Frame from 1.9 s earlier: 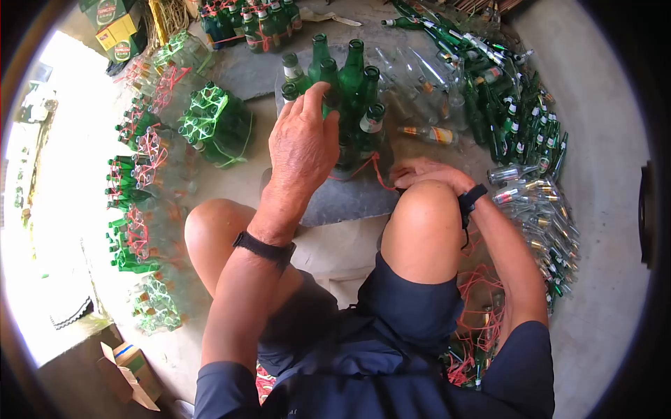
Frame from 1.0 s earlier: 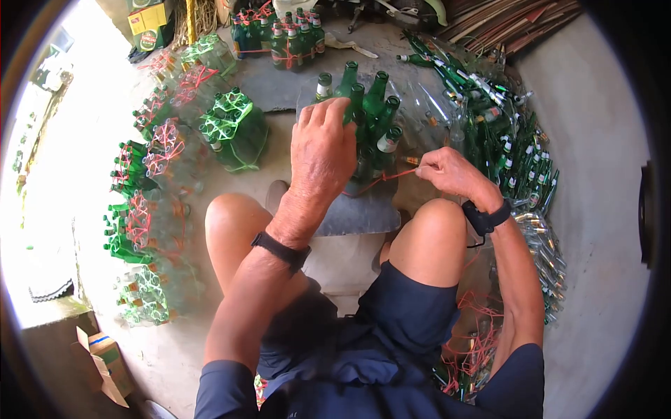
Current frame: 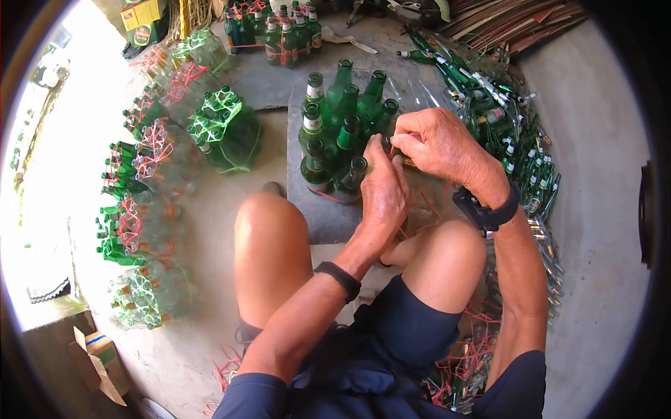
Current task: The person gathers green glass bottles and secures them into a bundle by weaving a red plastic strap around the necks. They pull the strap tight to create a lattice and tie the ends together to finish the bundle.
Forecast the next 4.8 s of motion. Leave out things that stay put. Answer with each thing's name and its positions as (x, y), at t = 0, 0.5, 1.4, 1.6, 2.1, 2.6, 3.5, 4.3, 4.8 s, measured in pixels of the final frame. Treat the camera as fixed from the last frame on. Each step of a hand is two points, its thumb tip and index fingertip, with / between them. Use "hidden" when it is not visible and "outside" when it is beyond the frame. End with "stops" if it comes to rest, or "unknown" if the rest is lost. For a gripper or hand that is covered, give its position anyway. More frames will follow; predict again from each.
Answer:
red plastic strap: (392, 150) (386, 138) (402, 155) (402, 157) (401, 161) (397, 166) (411, 171) (327, 135) (326, 126)
left hand: (397, 158)/(376, 135) (390, 151)/(380, 135) (391, 155)/(382, 138) (391, 157)/(380, 136) (395, 195)/(381, 151) (401, 198)/(406, 189) (372, 189)/(378, 180) (331, 182)/(346, 180) (328, 179)/(343, 178)
right hand: (404, 139)/(414, 142) (394, 121)/(400, 126) (415, 162)/(421, 165) (418, 171)/(418, 171) (418, 189)/(425, 185) (429, 207)/(439, 205) (504, 164)/(509, 172) (378, 70)/(393, 78) (346, 58)/(373, 64)

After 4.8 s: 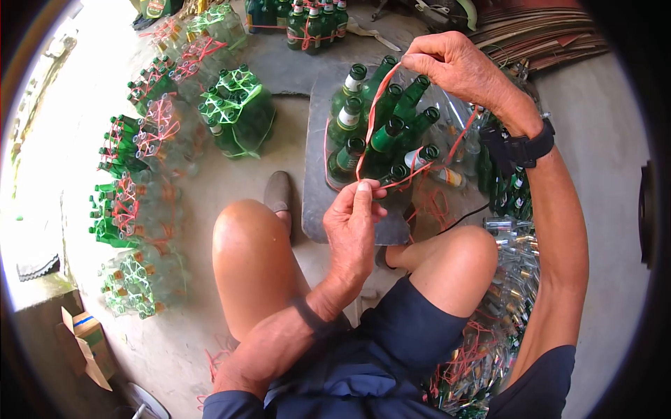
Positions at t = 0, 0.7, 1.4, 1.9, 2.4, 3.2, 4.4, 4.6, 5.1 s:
red plastic strap: (370, 126) (337, 133) (342, 126) (342, 130) (342, 130) (338, 134) (385, 179) stops
left hand: (365, 183)/(378, 182) (362, 183)/(376, 182) (361, 177)/(376, 178) (362, 176)/(376, 177) (362, 173)/(375, 175) (362, 171)/(373, 174) (423, 163)/(414, 145) stops
right hand: (403, 58)/(428, 69) (353, 61)/(368, 59) (345, 59)/(365, 53) (368, 59)/(394, 58) (391, 64)/(407, 70) (437, 104)/(442, 114) (443, 152)/(443, 153) (441, 160)/(443, 163) (435, 166)/(440, 167)

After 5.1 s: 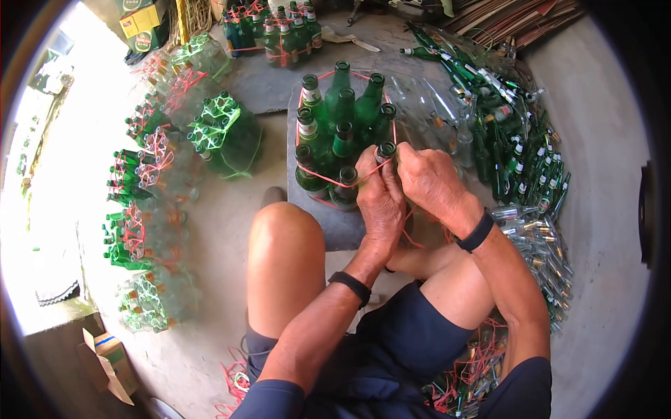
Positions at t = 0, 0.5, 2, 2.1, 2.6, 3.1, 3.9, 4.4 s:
left hand: (388, 161)/(377, 146) (391, 164)/(373, 146) (400, 172)/(393, 165) (401, 174)/(394, 169) (385, 165)/(384, 159) (385, 159)/(376, 141) (385, 163)/(384, 150) (383, 161)/(382, 152)
right hand: (402, 162)/(408, 163) (403, 178)/(409, 179) (391, 174)/(389, 169) (391, 174)/(388, 168) (379, 152)/(379, 149) (380, 138)/(385, 131) (394, 134)/(399, 131) (406, 154)/(408, 153)

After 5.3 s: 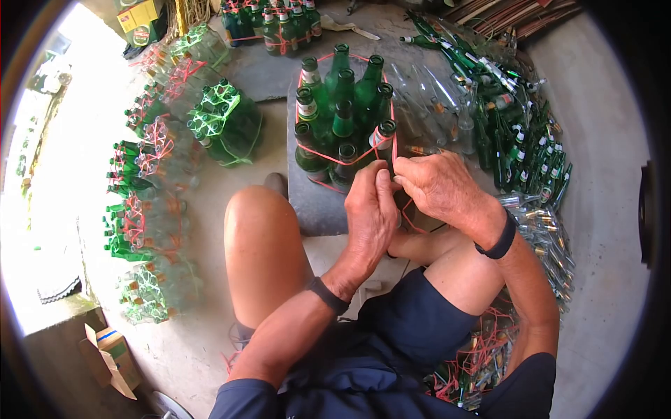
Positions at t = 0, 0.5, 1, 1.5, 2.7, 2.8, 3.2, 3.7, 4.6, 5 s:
red plastic strap: (362, 156) (362, 156) (353, 163) (349, 164) (358, 162) (360, 160) (364, 152) (365, 152) (363, 149) (355, 164)
left hand: (384, 174)/(383, 166) (396, 157)/(406, 163) (376, 163)/(385, 176) (363, 164)/(370, 180) (366, 162)/(383, 175) (367, 159)/(386, 172) stops
right hand: (403, 177)/(409, 172) (411, 215)/(423, 207) (393, 138)/(382, 132) (376, 146)/(375, 151) (359, 124)/(358, 119) (359, 119)/(359, 114) (369, 106)/(367, 97) (379, 110)/(372, 89) (355, 115)/(336, 98) (344, 115)/(334, 106)

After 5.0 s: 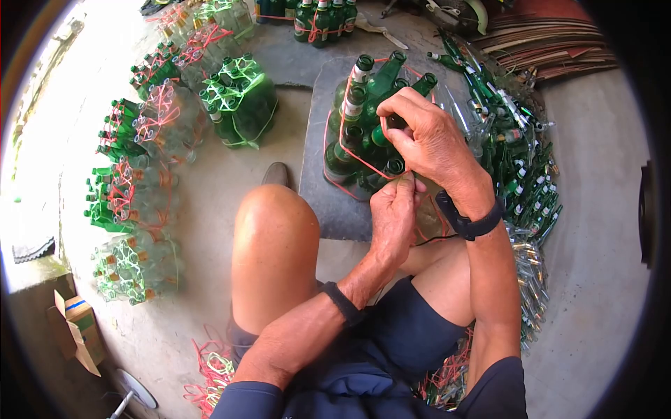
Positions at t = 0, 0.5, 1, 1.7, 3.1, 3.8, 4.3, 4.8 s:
red plastic strap: (394, 178) (398, 176) (401, 176) (394, 178) (401, 170) (400, 165) (400, 163) (404, 153)
left hand: (407, 174)/(423, 191) (402, 191)/(414, 197) (405, 192)/(413, 202) (397, 185)/(408, 191) (400, 192)/(407, 197) (395, 186)/(397, 189) (392, 183)/(393, 186) (395, 158)/(387, 164)
right hand: (397, 127)/(390, 116) (395, 133)/(387, 116) (393, 135)/(387, 112) (394, 131)/(387, 115) (417, 155)/(405, 110) (416, 153)/(402, 110) (410, 149)/(400, 112) (403, 155)/(396, 110)

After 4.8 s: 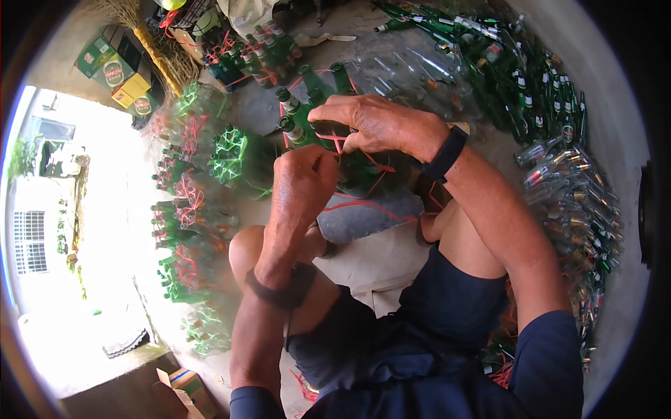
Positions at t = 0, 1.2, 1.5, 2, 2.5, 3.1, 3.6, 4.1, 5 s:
red plastic strap: (338, 146) (338, 148) (337, 150) (338, 151) (337, 157) (338, 160) (332, 167) (323, 166) (322, 163)
left hand: (326, 156)/(327, 163) (313, 160)/(309, 158) (317, 162)/(320, 160) (317, 164)/(321, 162) (316, 176)/(316, 169) (323, 175)/(326, 171) (325, 167)/(329, 166) (320, 162)/(330, 172) (317, 165)/(329, 179)
right hand: (344, 147)/(312, 118) (348, 142)/(312, 116) (350, 140)/(313, 116) (347, 142)/(313, 116) (349, 145)/(314, 115) (347, 147)/(310, 117) (322, 134)/(303, 133) (314, 160)/(314, 166) (329, 154)/(325, 160)

